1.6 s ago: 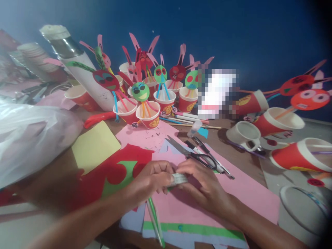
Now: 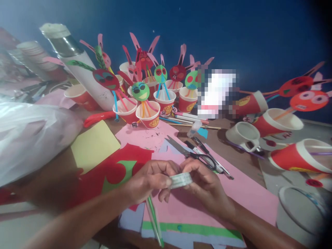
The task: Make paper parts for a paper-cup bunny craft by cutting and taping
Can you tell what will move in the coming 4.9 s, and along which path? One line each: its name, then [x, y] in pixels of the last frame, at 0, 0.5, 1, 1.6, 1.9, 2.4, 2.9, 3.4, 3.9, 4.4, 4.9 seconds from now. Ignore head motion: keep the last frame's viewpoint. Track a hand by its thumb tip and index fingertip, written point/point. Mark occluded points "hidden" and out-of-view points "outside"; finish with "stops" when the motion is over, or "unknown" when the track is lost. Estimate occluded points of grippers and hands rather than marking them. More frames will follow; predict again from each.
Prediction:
roll of clear tape: [180, 181] [183, 170] [182, 173] [180, 179] [182, 175] [178, 177] [177, 177] [181, 177] [177, 180] [183, 170] [179, 166]
left hand: [172, 182]/[176, 185] [174, 177]/[182, 172] [172, 180]/[177, 176] [171, 181]/[176, 178] [170, 179]/[178, 177] [171, 178]/[172, 178] [171, 175]/[170, 177] [171, 179]/[172, 179] [172, 176]/[168, 181] [180, 176]/[185, 172] [173, 162]/[176, 167]
right hand: [183, 182]/[184, 179] [186, 172]/[188, 171] [183, 175]/[183, 175] [181, 180]/[180, 182] [183, 175]/[183, 176] [179, 177]/[179, 179] [178, 177]/[176, 177] [182, 177]/[180, 178] [180, 182]/[178, 180] [186, 163]/[181, 166] [182, 178]/[179, 153]

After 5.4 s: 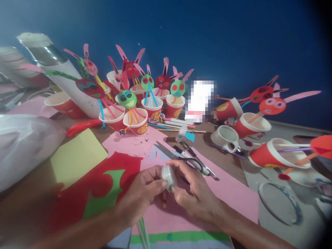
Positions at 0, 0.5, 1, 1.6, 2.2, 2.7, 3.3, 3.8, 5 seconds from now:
roll of clear tape: [169, 178] [171, 179] [171, 180] [173, 181] [169, 179] [172, 185] [174, 189] [175, 196] [168, 191]
left hand: [170, 180]/[170, 184] [173, 190]/[172, 183] [173, 194]/[172, 187] [164, 195]/[171, 194] [171, 192]/[172, 186] [166, 188]/[164, 176] [166, 185]/[172, 177] [168, 199]/[173, 195] [168, 199]/[168, 194]
right hand: [176, 189]/[168, 171] [177, 193]/[169, 171] [178, 191]/[171, 175] [177, 186]/[171, 172] [175, 187]/[164, 164] [176, 196]/[162, 171] [176, 196]/[171, 176] [174, 201]/[169, 185] [177, 191]/[171, 187]

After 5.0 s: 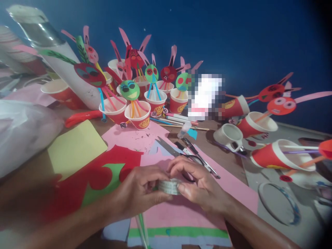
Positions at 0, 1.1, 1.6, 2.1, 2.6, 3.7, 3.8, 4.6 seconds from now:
roll of clear tape: [169, 187] [172, 191] [176, 180] [175, 169] [171, 170] [172, 167] [172, 167] [190, 176]
left hand: [169, 195]/[169, 190] [171, 199]/[168, 198] [167, 191]/[170, 175] [162, 174]/[163, 176] [155, 176]/[157, 181] [165, 171]/[160, 173] [165, 170]/[160, 173] [148, 175]/[148, 177]
right hand: [179, 188]/[173, 183] [180, 197]/[182, 189] [178, 186]/[179, 180] [173, 179]/[173, 178] [176, 179]/[169, 183] [173, 180]/[171, 177] [173, 180]/[171, 177] [210, 174]/[197, 173]

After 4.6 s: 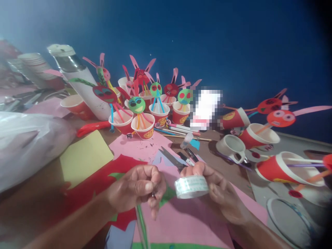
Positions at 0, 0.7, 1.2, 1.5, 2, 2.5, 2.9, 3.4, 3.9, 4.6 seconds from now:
roll of clear tape: [191, 187] [199, 170] [190, 167] [206, 159] [205, 154] stops
bunch of green and white straws: [142, 226] [142, 226] [142, 226] [142, 226] [142, 226] outside [133, 232] [131, 222] [118, 234] [129, 216]
left hand: [154, 185]/[153, 187] [160, 180]/[161, 184] [157, 165]/[164, 175] [158, 169]/[161, 176] [142, 159]/[147, 162] [137, 172]/[142, 175] [131, 163]/[137, 164] [149, 177]/[147, 185] [146, 178]/[143, 188] [145, 174]/[142, 183]
right hand: [210, 185]/[199, 184] [217, 170]/[205, 163] [202, 176]/[204, 173] [213, 171]/[210, 171] [209, 168]/[204, 160] [141, 239]/[156, 240] [158, 210]/[165, 222] [152, 200]/[161, 208] [147, 205]/[155, 210] [157, 196]/[158, 205]

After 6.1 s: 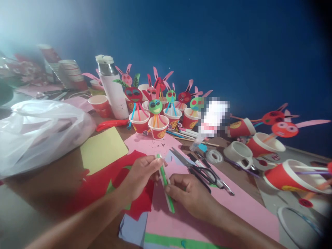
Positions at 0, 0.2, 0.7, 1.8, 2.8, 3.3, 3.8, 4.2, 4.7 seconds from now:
bunch of green and white straws: [165, 183] [167, 180] [167, 178] [167, 177] [171, 182] [175, 180] [177, 178] [174, 182] [170, 186]
left hand: [162, 159]/[164, 169] [164, 162]/[167, 171] [166, 164]/[166, 172] [165, 162]/[163, 174] [175, 179]/[167, 186] [175, 179]/[170, 188] [174, 181]/[170, 189] [172, 176]/[174, 173] [170, 178]/[171, 177]
right hand: [165, 188]/[178, 197] [167, 184]/[177, 195] [167, 192]/[169, 197] [170, 177]/[174, 186] [174, 169]/[175, 174] [179, 164]/[182, 172] [180, 165]/[183, 173] [173, 181]/[175, 185] [169, 185]/[177, 191]

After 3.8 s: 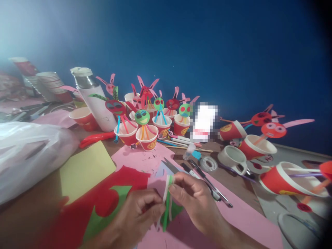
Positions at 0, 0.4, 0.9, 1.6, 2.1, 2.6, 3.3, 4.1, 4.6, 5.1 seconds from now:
bunch of green and white straws: [167, 201] [162, 210] [159, 214] [156, 227] [158, 234] [154, 228] [155, 215] [158, 215] [158, 208] [159, 206]
left hand: [164, 205]/[160, 215] [159, 202]/[162, 199] [158, 204]/[158, 204] [161, 204]/[157, 212] [163, 208]/[155, 217] [162, 204]/[156, 211] [154, 185]/[150, 194] [160, 192]/[157, 195] [160, 186]/[156, 190] [163, 190]/[160, 191]
right hand: [169, 185]/[173, 195] [161, 208]/[165, 211] [158, 212]/[168, 219] [160, 230]/[148, 195] [162, 217]/[149, 201] [160, 214]/[150, 191] [161, 193]/[159, 199] [155, 209]/[165, 211] [159, 208]/[166, 207] [156, 203]/[166, 205]

